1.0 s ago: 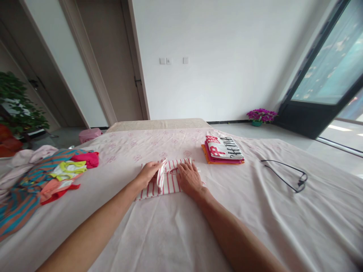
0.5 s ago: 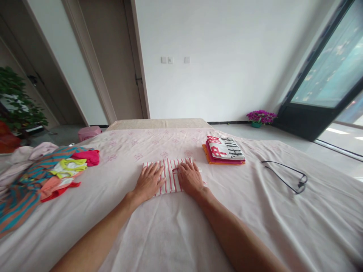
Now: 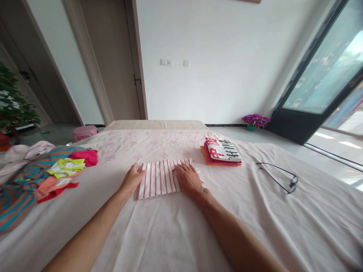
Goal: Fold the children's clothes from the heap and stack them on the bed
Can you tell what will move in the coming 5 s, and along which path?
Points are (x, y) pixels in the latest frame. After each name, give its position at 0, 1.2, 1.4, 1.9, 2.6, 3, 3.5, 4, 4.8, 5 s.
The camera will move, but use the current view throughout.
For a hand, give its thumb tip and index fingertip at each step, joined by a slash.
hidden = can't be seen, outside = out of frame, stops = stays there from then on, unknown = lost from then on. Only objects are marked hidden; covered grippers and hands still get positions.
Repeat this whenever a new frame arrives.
white shirt with red stripes: (166, 178) (146, 181) (146, 181) (146, 178) (168, 176) stops
right hand: (177, 173)/(174, 167) (179, 186)/(184, 186) (177, 181)/(179, 182) (146, 175)/(147, 180) (173, 162)/(165, 168) (167, 173)/(163, 169) (172, 175)/(171, 171) (181, 172)/(177, 162) (178, 184)/(174, 182) (182, 184)/(175, 181)

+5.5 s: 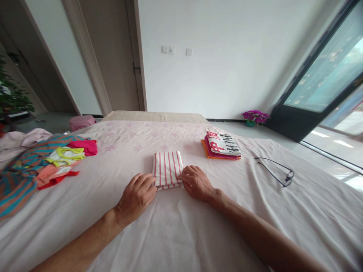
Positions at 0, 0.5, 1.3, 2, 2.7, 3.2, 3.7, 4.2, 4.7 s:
white shirt with red stripes: (168, 169) (168, 169) (170, 169) (164, 171) (162, 172) (162, 172) (162, 172) (164, 172) (186, 153)
left hand: (153, 189)/(155, 191) (154, 187)/(157, 184) (168, 169)/(169, 160) (154, 182)/(155, 168) (138, 188)/(147, 178) stops
right hand: (186, 182)/(178, 179) (180, 182)/(177, 183) (172, 159)/(169, 150) (170, 164)/(174, 155) (162, 177)/(163, 165) (153, 167)/(155, 156) (177, 163)/(181, 153) (173, 166)/(176, 165) unknown

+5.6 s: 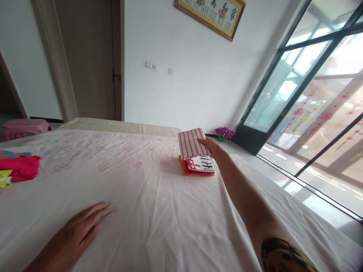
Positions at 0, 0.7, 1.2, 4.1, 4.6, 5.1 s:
white shirt with red stripes: (193, 144) (199, 155) (198, 158) stops
teal and orange striped T-shirt: (7, 154) (7, 154) (7, 154) (47, 170) (127, 199) (125, 200)
left hand: (99, 224)/(111, 210) (98, 226)/(110, 210) (99, 225)/(112, 210) (29, 188)/(44, 182) (85, 210)/(91, 198) (82, 211)/(89, 208)
right hand: (196, 142)/(196, 141) (201, 151)/(200, 149) (206, 151)/(207, 146) (144, 188)/(143, 180) (144, 186)/(141, 183) (140, 192)/(140, 185)

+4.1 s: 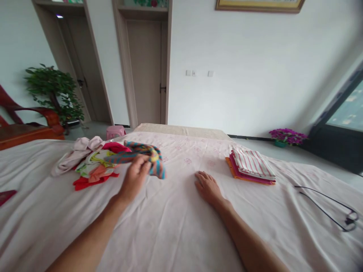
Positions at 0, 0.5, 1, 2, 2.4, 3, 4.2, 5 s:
teal and orange striped T-shirt: (145, 156) (184, 188) (182, 188) (186, 189) (186, 189) (182, 189) (173, 167) (172, 169)
left hand: (148, 164)/(151, 162) (162, 187)/(164, 180) (161, 187)/(164, 186) (152, 179)/(151, 170) (152, 174)/(149, 169) (145, 170)/(141, 166) unknown
right hand: (198, 182)/(195, 175) (199, 180)/(195, 177) (196, 184)/(194, 178) (221, 171)/(218, 171) (220, 175)/(222, 167) (223, 171)/(220, 172) (214, 145)/(216, 143) (205, 178)/(201, 166)

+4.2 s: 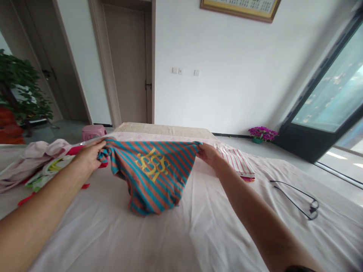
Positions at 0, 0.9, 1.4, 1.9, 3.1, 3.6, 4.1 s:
teal and orange striped T-shirt: (156, 171) (156, 172) (144, 154) (161, 165) (165, 169) (157, 165) (159, 155)
right hand: (198, 145)/(200, 144) (189, 180)/(186, 168) (209, 147)/(207, 149) (202, 141)/(202, 140) (210, 176)/(211, 178) (201, 140)/(201, 142) (203, 164)/(199, 163)

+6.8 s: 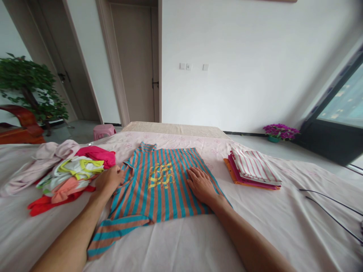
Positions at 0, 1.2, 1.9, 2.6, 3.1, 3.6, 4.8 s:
teal and orange striped T-shirt: (163, 183) (164, 182) (164, 182) (164, 182) (164, 182) (164, 185) (161, 199)
left hand: (122, 171)/(121, 174) (143, 177)/(141, 165) (143, 177)/(142, 166) (143, 178)/(143, 167) (119, 202)/(126, 186) (110, 236)/(123, 229) (100, 223)/(98, 227)
right hand: (189, 180)/(187, 171) (197, 175)/(201, 167) (189, 178)/(192, 166) (193, 176)/(196, 166) (197, 181)/(199, 170) (207, 194)/(205, 181) (221, 214)/(218, 216)

